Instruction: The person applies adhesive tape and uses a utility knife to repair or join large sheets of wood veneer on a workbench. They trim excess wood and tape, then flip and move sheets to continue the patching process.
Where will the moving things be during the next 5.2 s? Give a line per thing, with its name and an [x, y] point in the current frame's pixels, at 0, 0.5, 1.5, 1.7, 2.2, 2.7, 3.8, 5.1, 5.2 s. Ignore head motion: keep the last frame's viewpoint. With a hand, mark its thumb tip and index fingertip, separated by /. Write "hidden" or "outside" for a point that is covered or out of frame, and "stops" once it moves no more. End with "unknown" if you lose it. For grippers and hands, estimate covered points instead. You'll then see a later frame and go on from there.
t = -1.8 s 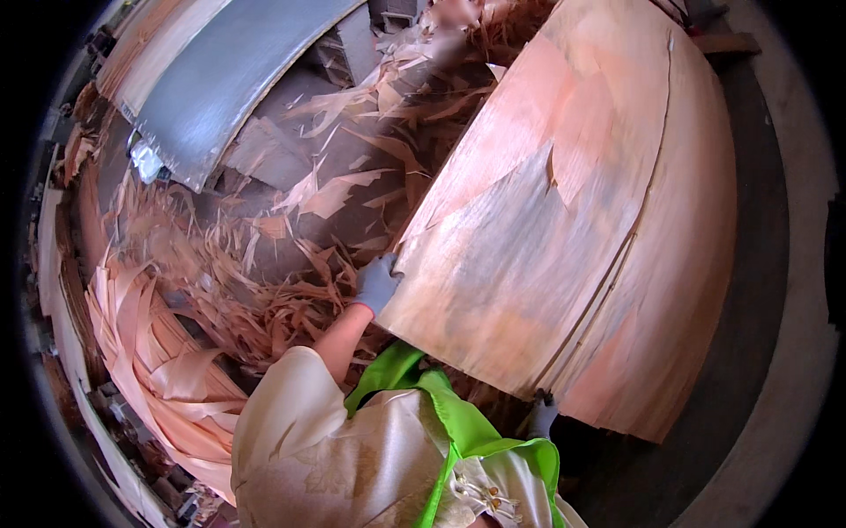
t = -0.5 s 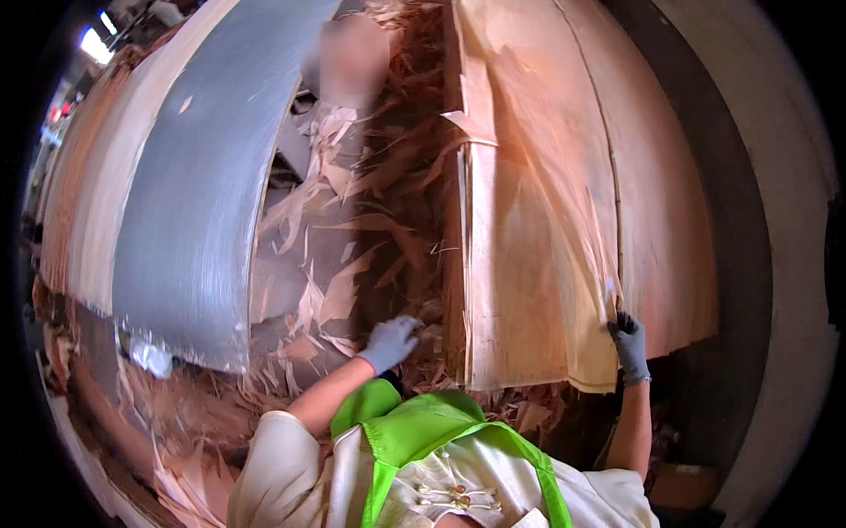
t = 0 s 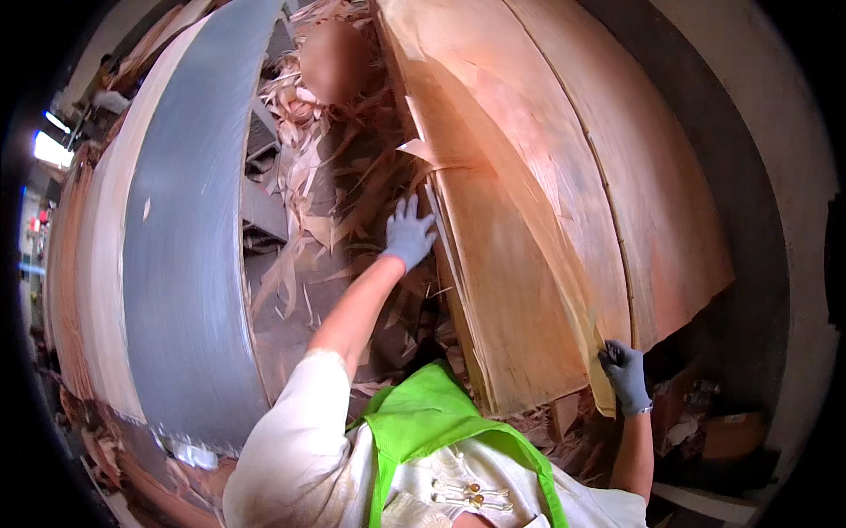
long bamboo stick: [599, 168] [599, 168] [599, 168] [599, 168] [589, 116] [557, 134] [618, 208] [147, 317] [146, 351]
large veneer sheet with pink patches: [535, 185] [530, 175] [467, 78] stops
small dark utility knife: [611, 351] [578, 377] [603, 320] [637, 297] [608, 297] hidden hidden [182, 415] [152, 417]
left hand: [431, 236]/[432, 216] [439, 177]/[438, 166] [419, 218]/[419, 201] [467, 213]/[476, 188] [466, 225]/[473, 205] [479, 221]/[478, 205] [401, 343]/[399, 332] [251, 510]/[245, 498] [227, 518]/[215, 505]
right hand: [602, 356]/[605, 348] [570, 380]/[573, 376] [600, 324]/[603, 319] [629, 295]/[636, 291] [608, 297]/[609, 299] [571, 432]/[581, 415] [615, 422]/[619, 415] [180, 418]/[188, 422] [155, 422]/[160, 426]

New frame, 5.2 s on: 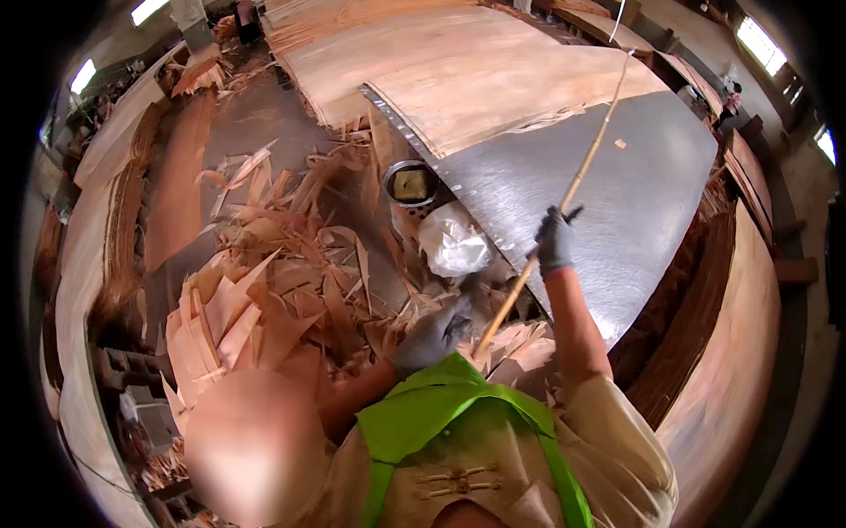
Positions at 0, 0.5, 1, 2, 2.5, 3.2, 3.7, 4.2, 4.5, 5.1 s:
long bamboo stick: [575, 185] [464, 108] [399, 76] [442, 51] [464, 39] [373, 93] [366, 89] hidden hidden hidden
large torn veneer sheet with hole: [502, 90] [502, 90] [502, 90] [496, 90] [498, 69] [491, 62] [452, 65] [454, 69] [462, 52] [427, 22]
small dark utility knife: [572, 214] [458, 171] [465, 155] [495, 142] [490, 91] [458, 80] [439, 74] [405, 117] [403, 108] [419, 2]
left hand: [467, 333]/[466, 307] [353, 228]/[358, 215] [287, 177]/[293, 170] [321, 113]/[324, 114] [358, 93]/[360, 97] [369, 127]/[375, 130] [370, 123]/[370, 128] [369, 117]/[368, 121] [366, 117]/[368, 121] [341, 101]/[337, 110]
right hand: [556, 213]/[556, 221] [447, 169]/[441, 175] [458, 152]/[454, 157] [480, 136]/[480, 151] [477, 90]/[487, 92] [414, 64]/[418, 69] [423, 74]/[432, 78] [401, 109]/[401, 121] [398, 103]/[397, 109] [414, 14]/[408, 13]

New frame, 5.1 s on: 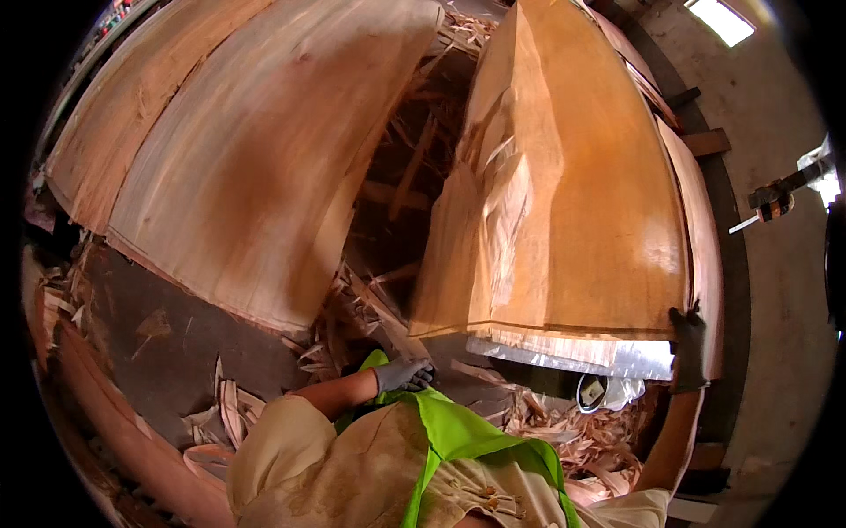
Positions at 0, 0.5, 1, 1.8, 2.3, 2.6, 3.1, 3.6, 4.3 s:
long bamboo stick: hidden hidden hidden hidden hidden hidden [638, 370] [655, 367] [670, 322]
large torn veneer sheet with hole: [562, 191] [586, 192] [610, 199] [600, 194] [588, 194] [582, 200] [588, 211] [597, 204] [616, 235]
small dark utility knife: [694, 308] [738, 341] [723, 360] [696, 351] [678, 338] [658, 362] hidden hidden hidden
left hand: [427, 359]/[432, 371] [481, 322]/[500, 341] [481, 292]/[494, 287] [480, 283]/[459, 278] [484, 288]/[464, 289] [531, 311]/[514, 300] [568, 324]/[559, 314] [563, 319]/[553, 312] [559, 315]/[546, 306]
right hand: [672, 310]/[677, 323] [719, 344]/[717, 344] [708, 357]/[708, 363] [687, 350]/[688, 357] [669, 338]/[667, 344] [653, 366]/[651, 370] [632, 392]/[632, 395] [647, 381]/[645, 383] [636, 440]/[637, 440]

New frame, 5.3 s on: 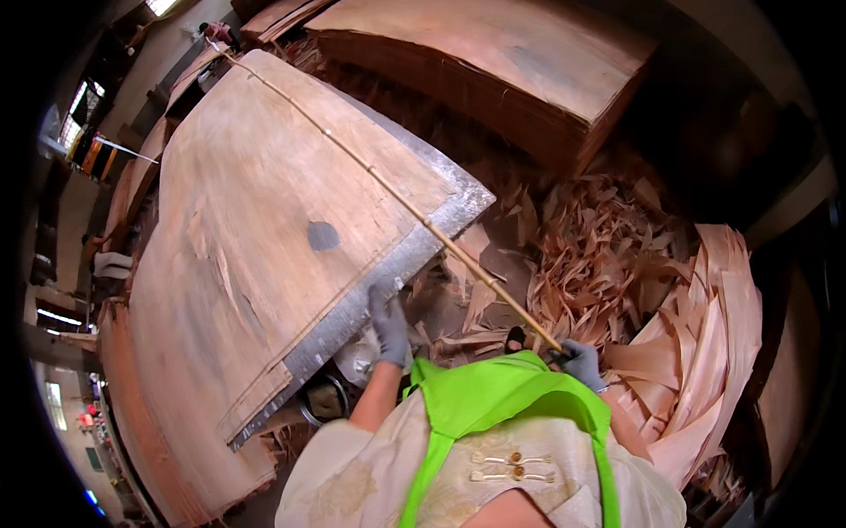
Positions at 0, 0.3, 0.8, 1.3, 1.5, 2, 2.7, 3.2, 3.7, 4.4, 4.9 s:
long bamboo stick: [397, 195] [441, 140] [509, 57] hidden hidden hidden hidden hidden hidden [475, 10] [475, 10]
tapered pink veneer strip: hidden hidden hidden hidden hidden [716, 391] [716, 391] [746, 366] [760, 440] [313, 167] [372, 197]
left hand: [396, 299]/[375, 285] [460, 242]/[445, 226] [497, 139]/[489, 129] [467, 166]/[453, 162] [532, 238]/[520, 246] [640, 287]/[642, 302] [728, 362]/[743, 362] [767, 373]/[765, 383] unknown
right hand: [554, 353]/[569, 356] [600, 313]/[614, 315] [624, 185]/[631, 189] [586, 79]/[583, 82] [530, 68]/[527, 74] [450, 157]/[442, 163] [516, 223]/[504, 227] [514, 196]/[502, 200] [517, 147]/[514, 149] [545, 109]/[545, 113] [457, 94]/[456, 97]

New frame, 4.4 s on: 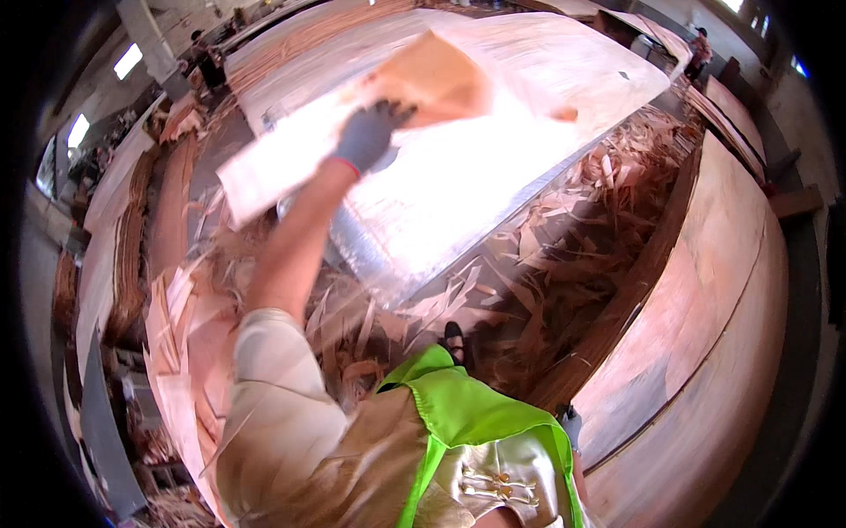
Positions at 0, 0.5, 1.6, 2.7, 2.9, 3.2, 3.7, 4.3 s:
tapered pink veneer strip: [364, 119] [424, 184] [444, 147] [444, 124] [429, 121] [382, 127] [369, 127] [342, 126]
small dark utility knife: hidden [580, 287] [512, 147] [469, 134] [474, 139] [443, 127] [418, 117] [344, 175]
left hand: [377, 126]/[401, 108] [423, 221]/[431, 198] [436, 243]/[407, 225] [342, 212]/[339, 207] [323, 219]/[321, 216] [297, 214]/[292, 209] [366, 199]/[344, 191] [345, 189]/[333, 187]
right hand: [559, 406]/[556, 406] [572, 287]/[570, 287] [511, 148]/[513, 144] [485, 136]/[474, 118] [477, 139]/[471, 138] [444, 129]/[446, 128] [417, 118]/[417, 116] [355, 170]/[353, 170]

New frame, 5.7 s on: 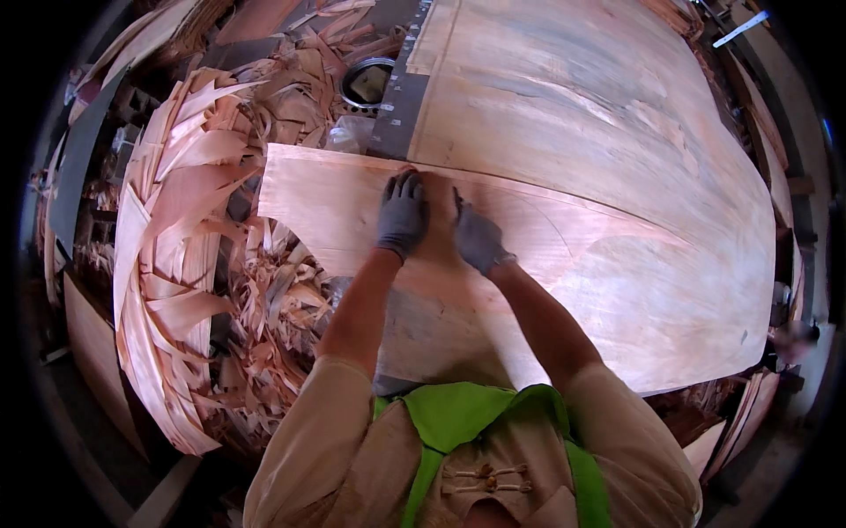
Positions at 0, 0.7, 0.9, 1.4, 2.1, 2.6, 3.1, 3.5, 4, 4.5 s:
tapered pink veneer strip: [443, 224] [443, 224] [443, 224] [443, 224] [443, 224] [443, 224] [494, 234] [471, 251] [417, 244] [403, 281]
small dark utility knife: [457, 199] [428, 205] [436, 235] [466, 259] [593, 247] [580, 201] [589, 193] [545, 212] [522, 206] [521, 202]
left hand: [426, 203]/[421, 179] [423, 196]/[416, 169] [416, 194]/[412, 168] [440, 228]/[448, 208] [437, 230]/[442, 212] [443, 221]/[441, 205] [444, 223]/[441, 204] [446, 223]/[443, 196] [363, 168]/[368, 161] [321, 252]/[327, 241]
right hand: [461, 218]/[465, 207] [433, 219]/[431, 206] [442, 246]/[441, 232] [485, 270]/[474, 262] [604, 247]/[601, 243] [587, 214]/[592, 206] [600, 207]/[600, 204] [544, 237]/[547, 234] [520, 229]/[524, 226] [519, 225]/[525, 220]

